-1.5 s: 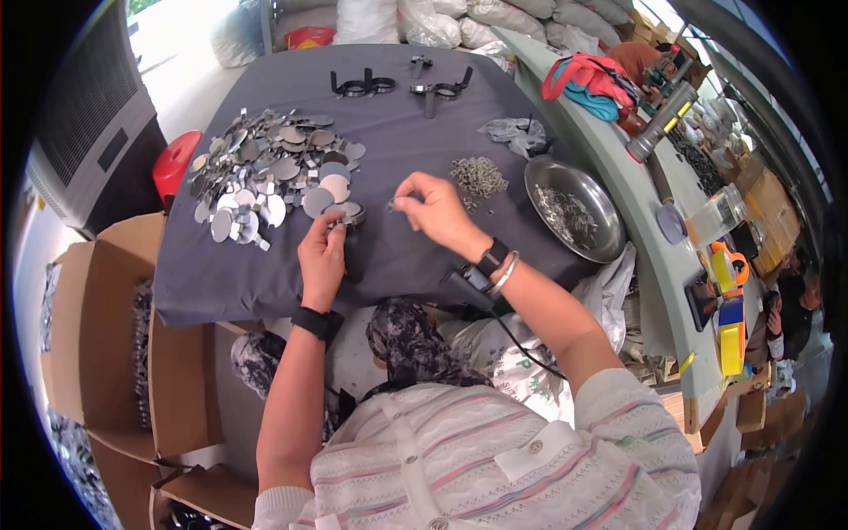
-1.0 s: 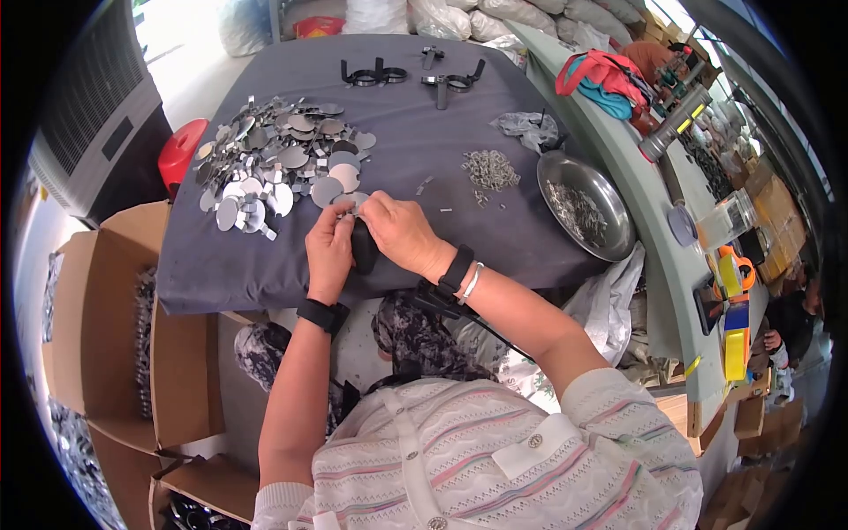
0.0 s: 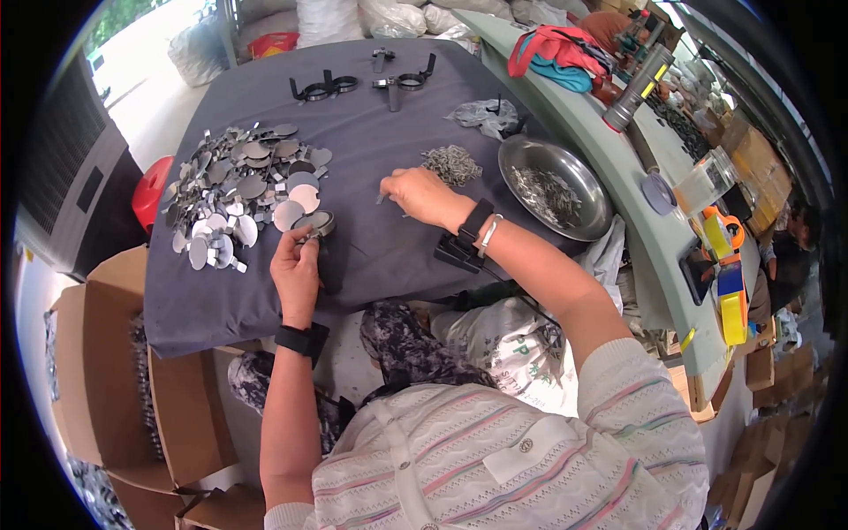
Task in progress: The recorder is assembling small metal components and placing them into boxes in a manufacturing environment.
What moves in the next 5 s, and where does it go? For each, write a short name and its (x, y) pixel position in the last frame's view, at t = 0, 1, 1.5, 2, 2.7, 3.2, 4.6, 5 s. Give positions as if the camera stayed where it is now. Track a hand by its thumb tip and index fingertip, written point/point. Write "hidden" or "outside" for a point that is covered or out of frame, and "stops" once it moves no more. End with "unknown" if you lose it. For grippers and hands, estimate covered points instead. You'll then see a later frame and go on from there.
black handled ring with metal lid: (315, 225) (314, 224) (314, 225) (313, 227) (315, 228) (311, 249) (383, 84) (388, 100)
left hand: (312, 239)/(313, 229) (313, 240)/(315, 230) (311, 241)/(313, 231) (308, 244)/(309, 234) (302, 242)/(302, 244) (301, 250)/(300, 253) (272, 264)/(274, 258) (276, 270)/(274, 264)
right hand: (394, 196)/(392, 193) (343, 225)/(343, 222) (329, 232)/(329, 236) (322, 238)/(336, 230) (353, 219)/(354, 222) (321, 248)/(318, 234) (393, 65)/(399, 72) (295, 211)/(306, 201)

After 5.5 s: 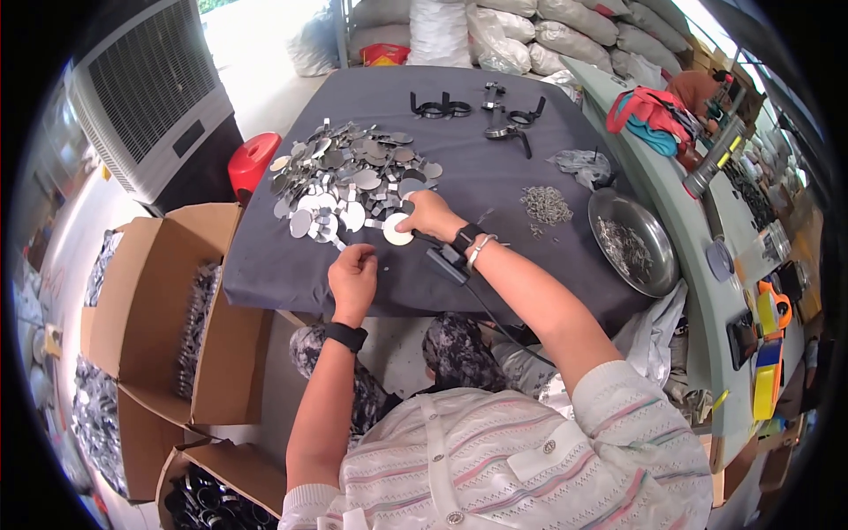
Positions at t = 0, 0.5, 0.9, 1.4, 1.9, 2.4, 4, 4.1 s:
black and chrome ring with handle: hidden hidden hidden hidden (219, 517) (295, 335) (423, 230) (423, 231)
round metal lid with tab: (398, 229) (421, 228) (418, 233) (416, 237) (414, 243) (411, 251) (423, 221) (422, 222)
left hand: (370, 258)/(370, 251) (303, 283)/(307, 278) (226, 519)/(224, 515) (285, 511)/(279, 511) (207, 520)/(226, 522) (257, 316)/(275, 347) (434, 253)/(404, 213) (434, 254)/(404, 214)
right hand: (400, 232)/(407, 208) (431, 236)/(429, 221) (408, 215)/(408, 212) (392, 229)/(394, 220) (411, 224)/(413, 220) (336, 316)/(319, 303) (445, 232)/(443, 223) (443, 234)/(441, 225)

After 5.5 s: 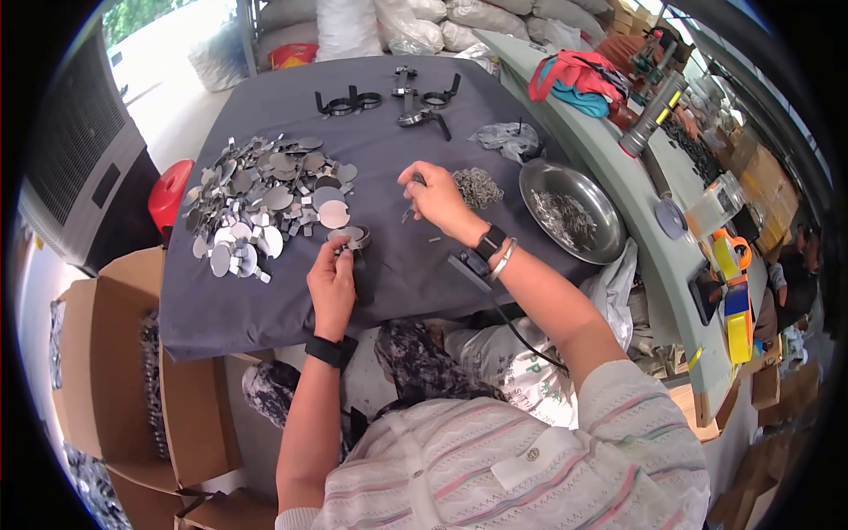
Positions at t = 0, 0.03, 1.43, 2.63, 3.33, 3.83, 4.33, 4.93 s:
right hand: (401, 186)/(396, 183) (398, 183)/(394, 181) (453, 197)/(454, 194) (413, 229)/(420, 224) (368, 253)/(364, 244) (358, 258)/(358, 245) (411, 217)/(409, 215) (403, 219)/(403, 213)

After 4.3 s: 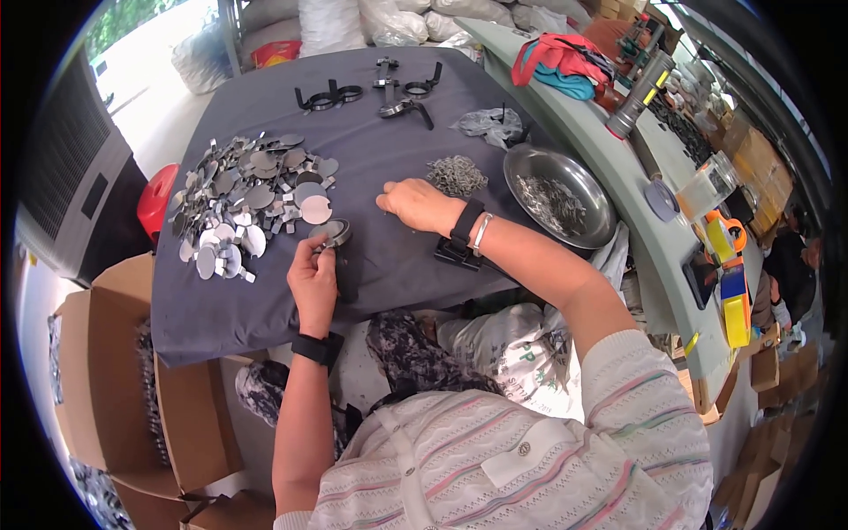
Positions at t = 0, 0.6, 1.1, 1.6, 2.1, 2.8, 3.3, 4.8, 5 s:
black and chrome ring with handle: (331, 236) (332, 237) (331, 237) (331, 236) (329, 236) (331, 242) (321, 264) hidden hidden
left hand: (327, 248)/(330, 237) (330, 250)/(331, 240) (327, 250)/(330, 239) (327, 250)/(329, 240) (324, 250)/(326, 239) (317, 251)/(316, 251) (320, 256)/(319, 257) (323, 77)/(296, 82) (322, 181)/(306, 165)
right hand: (395, 208)/(393, 207) (387, 210)/(386, 205) (350, 245)/(346, 240) (347, 245)/(343, 242) (339, 243)/(346, 229) (350, 229)/(347, 221) (338, 260)/(333, 248) (376, 248)/(382, 241) (386, 240)/(391, 236)

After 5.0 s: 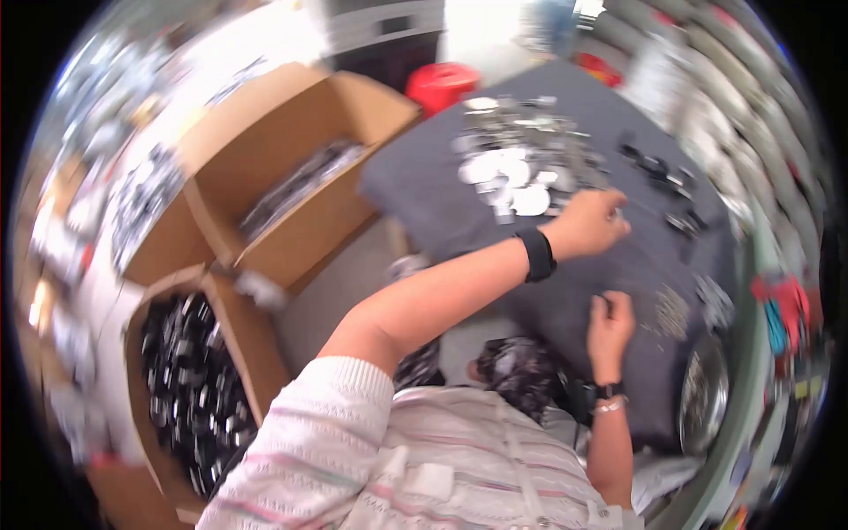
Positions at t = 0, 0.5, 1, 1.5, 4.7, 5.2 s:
left hand: (618, 221)/(613, 197) (206, 316)/(208, 314) (225, 326)/(220, 321) (169, 314)/(171, 313) unknown
right hand: (598, 298)/(603, 300) (600, 290)/(604, 291) (588, 296)/(594, 296) (602, 297)/(602, 299) (582, 313)/(583, 313) (587, 314)/(591, 312)

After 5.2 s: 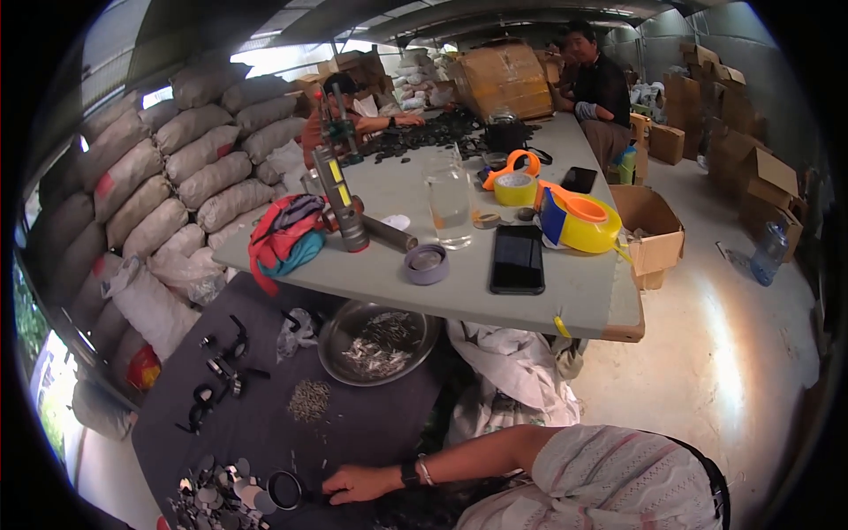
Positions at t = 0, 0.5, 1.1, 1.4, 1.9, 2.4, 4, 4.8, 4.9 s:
black and chrome ring with handle: (285, 490) (290, 495) (297, 501) (293, 518) (294, 519) (294, 503) (291, 508) stops
round metal lid with tab: (264, 502) (264, 502) (264, 502) (264, 502) (272, 504) hidden (293, 483) (279, 506) (279, 506)
right hand: (334, 505)/(332, 498) (348, 517)/(350, 510) (334, 506)/(345, 506) (322, 518)/(329, 521) (265, 514)/(259, 510) (275, 498)/(270, 488) (308, 489)/(295, 486) (284, 497)/(281, 494) (286, 500)/(283, 498)

